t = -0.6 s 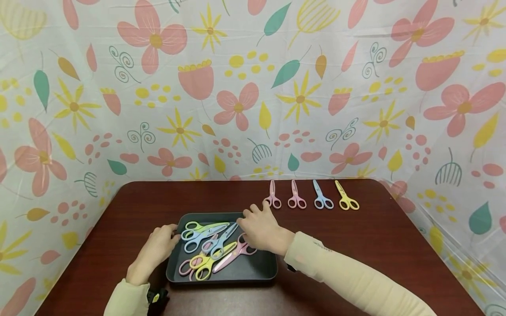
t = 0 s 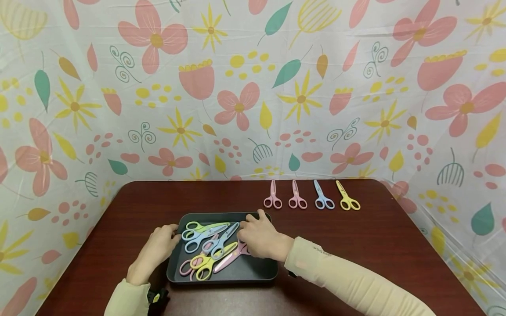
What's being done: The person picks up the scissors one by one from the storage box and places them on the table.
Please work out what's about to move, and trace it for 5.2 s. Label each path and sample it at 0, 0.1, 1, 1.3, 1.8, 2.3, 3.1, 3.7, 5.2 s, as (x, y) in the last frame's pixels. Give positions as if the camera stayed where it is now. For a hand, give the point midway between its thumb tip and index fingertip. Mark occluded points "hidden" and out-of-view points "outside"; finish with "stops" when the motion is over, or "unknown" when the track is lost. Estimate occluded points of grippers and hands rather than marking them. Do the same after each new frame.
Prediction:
pink scissors: (236, 253) (236, 253) (236, 253) (235, 254) (240, 248) (249, 220) (246, 195) (244, 194) hidden
right hand: (252, 245) (252, 246) (253, 248) (253, 247) (256, 240) (269, 218) (261, 202) (254, 197) unknown

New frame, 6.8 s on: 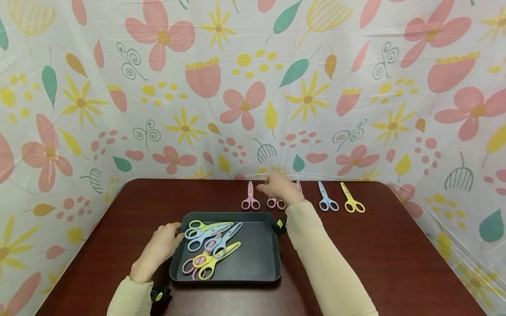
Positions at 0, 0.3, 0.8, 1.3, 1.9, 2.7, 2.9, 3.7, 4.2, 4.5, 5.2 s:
light blue scissors: (225, 239) (225, 239) (225, 239) (225, 239) (225, 239) (225, 239) (225, 238) (226, 238) (225, 238) (222, 230) (229, 199)
left hand: (192, 231) (191, 231) (191, 231) (191, 231) (192, 220) (221, 248) (223, 250) (224, 249) (220, 249) (219, 244) (231, 208)
right hand: (271, 192) (276, 201) (285, 214) (284, 230) (281, 234) stops

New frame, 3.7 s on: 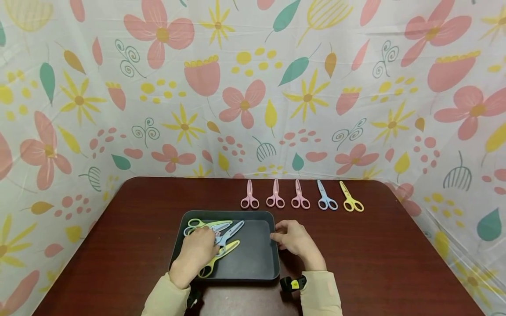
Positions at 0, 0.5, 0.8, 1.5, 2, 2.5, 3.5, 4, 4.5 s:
light blue scissors: (225, 236) (224, 236) (221, 229) (228, 197) stops
left hand: (223, 247) (219, 247) (218, 243) (230, 207) (234, 203) stops

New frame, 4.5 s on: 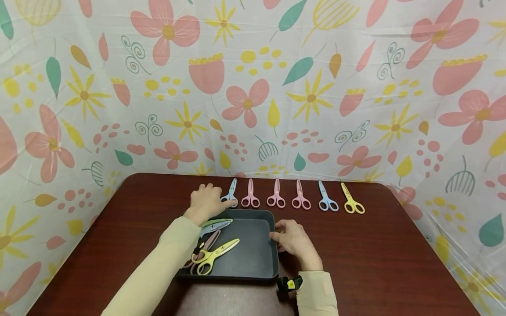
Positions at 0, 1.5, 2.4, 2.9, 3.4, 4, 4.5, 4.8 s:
yellow scissors: (214, 255) (215, 254) (215, 254) (214, 246) (210, 219) (207, 201) (208, 195) (209, 194)
left hand: (236, 201) (214, 261) (208, 263) (210, 257) (209, 232) (209, 213) (211, 206) (212, 201)

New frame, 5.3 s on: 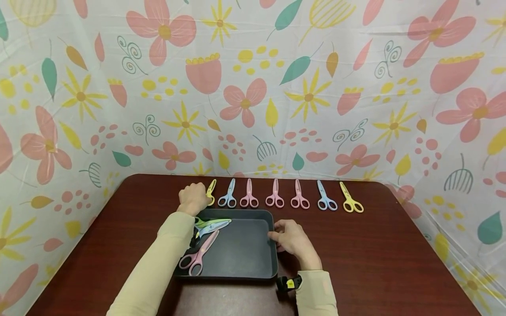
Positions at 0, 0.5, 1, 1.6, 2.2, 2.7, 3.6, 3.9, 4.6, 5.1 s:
left hand: (214, 201) (215, 200) (216, 201) (217, 200) (217, 200) (209, 210) (204, 233) stops

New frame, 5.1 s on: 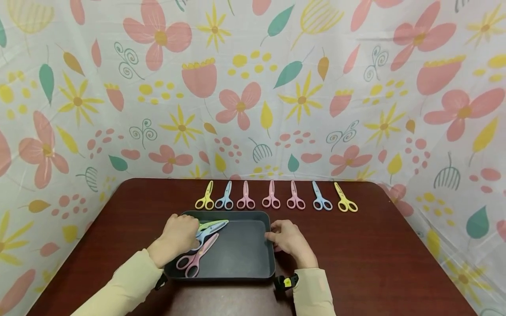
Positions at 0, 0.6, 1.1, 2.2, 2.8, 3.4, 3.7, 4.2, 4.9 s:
light blue scissors: (203, 233) (211, 222) (209, 207) (192, 191) (185, 193) (183, 196) (184, 195) stops
left hand: (201, 239) (209, 230) (206, 217) (196, 203) (188, 203) (184, 203) (187, 203) (190, 202) (193, 203)

